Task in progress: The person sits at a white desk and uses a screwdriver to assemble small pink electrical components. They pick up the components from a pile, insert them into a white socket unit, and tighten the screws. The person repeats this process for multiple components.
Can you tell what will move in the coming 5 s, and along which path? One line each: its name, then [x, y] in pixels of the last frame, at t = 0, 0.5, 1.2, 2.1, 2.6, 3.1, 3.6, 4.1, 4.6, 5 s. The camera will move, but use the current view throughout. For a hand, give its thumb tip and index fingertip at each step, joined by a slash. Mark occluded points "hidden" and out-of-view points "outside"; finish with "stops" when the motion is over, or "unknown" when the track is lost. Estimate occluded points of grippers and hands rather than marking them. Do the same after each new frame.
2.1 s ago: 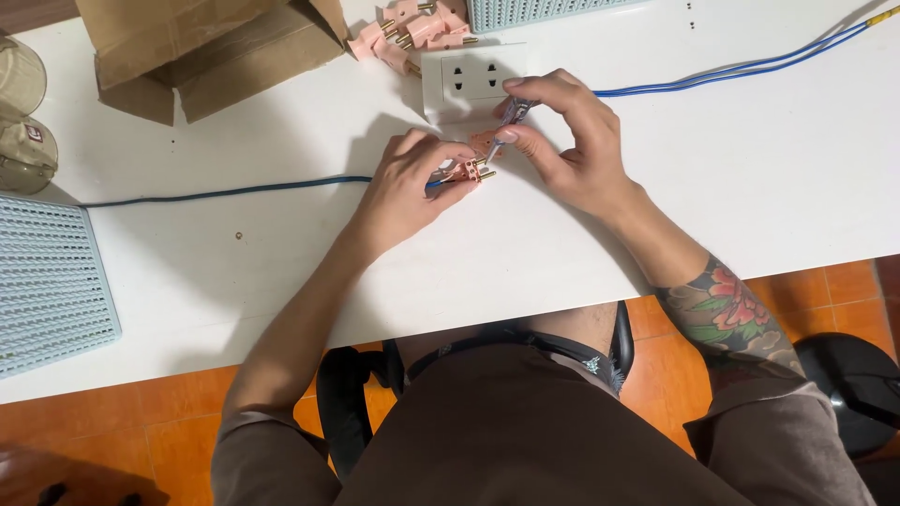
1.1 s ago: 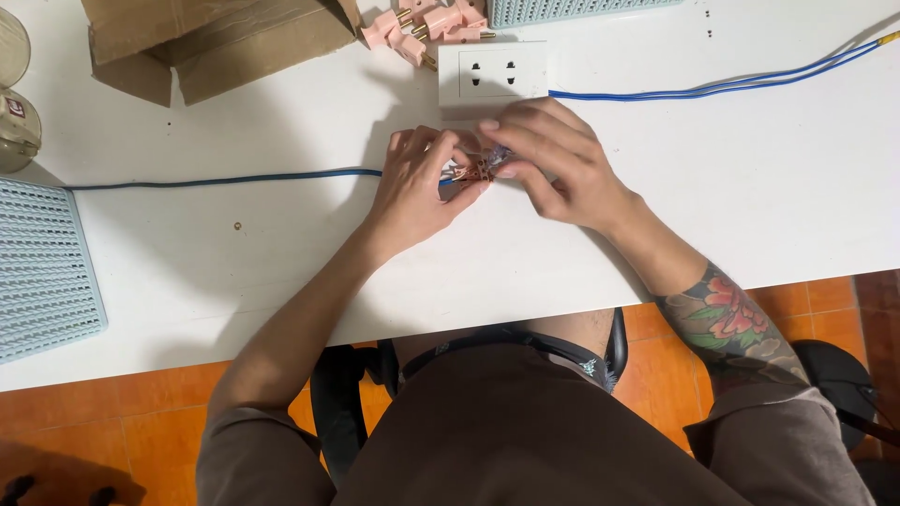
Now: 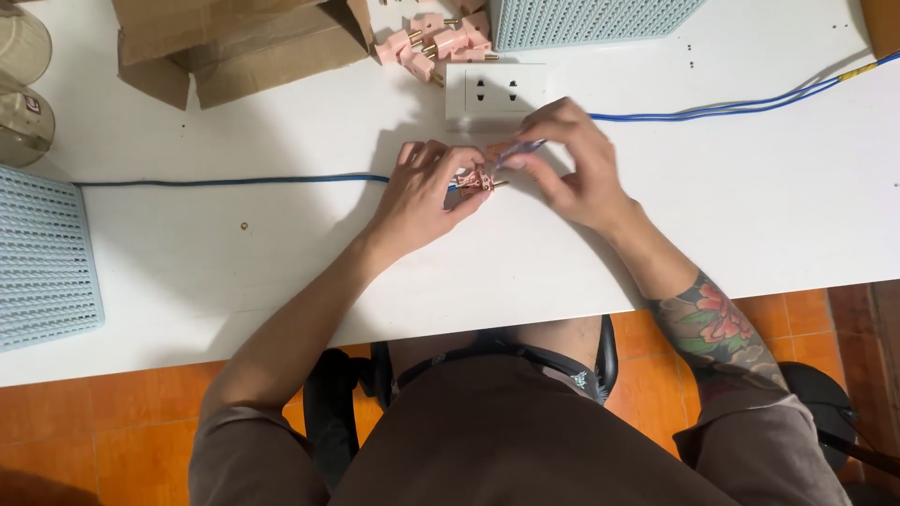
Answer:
pink plug body with blue cord: [477, 180] [479, 184] [475, 178] [478, 183] [473, 169] [469, 166] [461, 173] [463, 166] [462, 158] [433, 128]
pink plug cover: [498, 150] [498, 150] [496, 160] [498, 172] [567, 270] [543, 248] [475, 176] [473, 167] [462, 152] [432, 123]
left hand: [483, 199]/[479, 164] [476, 198]/[461, 181] [458, 194]/[461, 167] [460, 181]/[474, 163] [456, 165]/[469, 157] [453, 165]/[463, 154] [448, 166]/[463, 146] [448, 163]/[461, 146] [456, 166]/[450, 137] [431, 140]/[426, 115]
right hand: [510, 155]/[517, 136] [538, 145]/[534, 150] [512, 172]/[509, 155] [504, 180]/[500, 173] [548, 204]/[536, 192] [567, 264]/[555, 242] [480, 193]/[481, 163] [479, 180]/[479, 152] [470, 168]/[469, 128] [474, 147]/[478, 139]

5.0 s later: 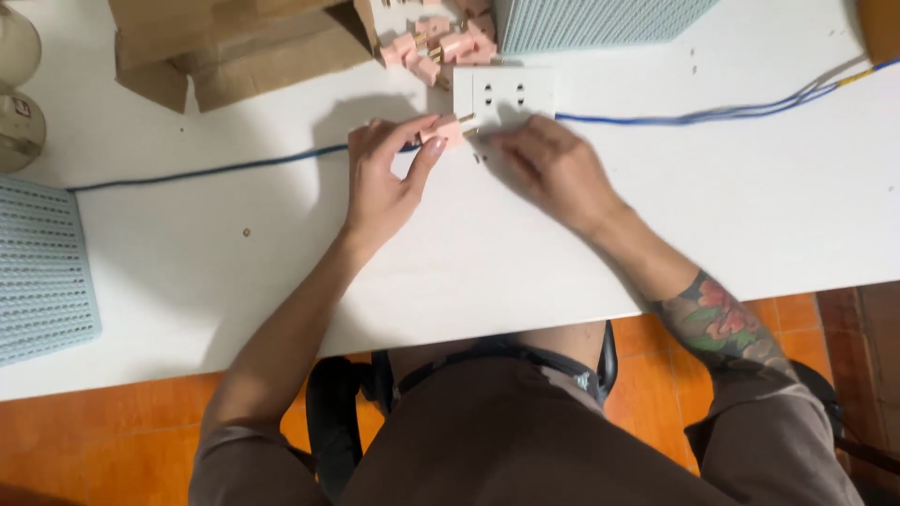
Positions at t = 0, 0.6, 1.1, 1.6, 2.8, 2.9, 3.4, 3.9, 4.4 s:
pink plug body with blue cord: [444, 134] [452, 138] [466, 161] [473, 157] [458, 137] [464, 143] stops
pink plug cover: [446, 129] [453, 136] [466, 160] [475, 155] [458, 134] [465, 141] stops
left hand: [443, 146]/[438, 120] [446, 150]/[445, 123] [467, 172]/[467, 147] [470, 173]/[470, 135] [455, 151]/[453, 136] [460, 159]/[460, 144] [467, 168]/[473, 154] [465, 165]/[464, 146] [462, 169]/[462, 146]
right hand: [484, 152]/[488, 145] [492, 178]/[494, 172] [480, 166]/[487, 157] [481, 154]/[481, 124] [473, 167]/[476, 155] [473, 163]/[476, 154] [472, 169]/[474, 163] [471, 160]/[476, 159] [479, 163]/[487, 158]

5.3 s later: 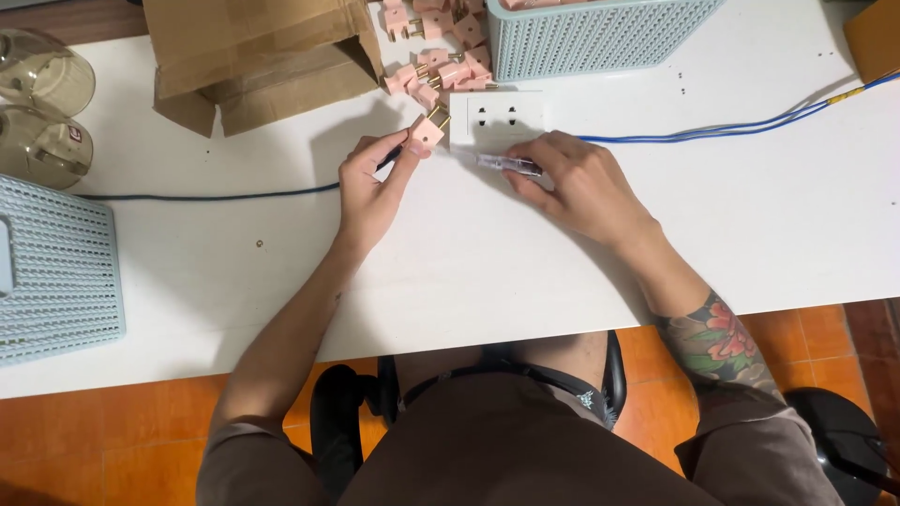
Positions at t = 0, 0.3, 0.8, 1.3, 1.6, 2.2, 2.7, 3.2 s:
clear-handled screwdriver: [498, 162] [490, 155] [477, 158] [470, 151] [482, 156] [478, 161] [486, 163] [479, 162]
pink plug body with blue cord: [426, 134] [423, 130] [421, 127] [424, 126] [434, 135] [441, 142] [439, 147] [442, 151]
pink plug cover: [426, 134] [422, 129] [419, 126] [422, 126] [431, 134] [439, 142] [438, 147] [440, 151]
left hand: [418, 145]/[422, 135] [416, 146]/[419, 135] [415, 147]/[407, 124] [417, 149]/[410, 122] [426, 160]/[420, 136] [430, 166]/[431, 156] [431, 168]/[427, 165] [430, 171]/[430, 172]
right hand: [509, 174]/[514, 157] [506, 172]/[509, 157] [493, 178]/[496, 163] [490, 163]/[489, 156] [485, 168]/[489, 157] [485, 163]/[480, 158] [481, 175]/[486, 159] [488, 164]/[478, 162]

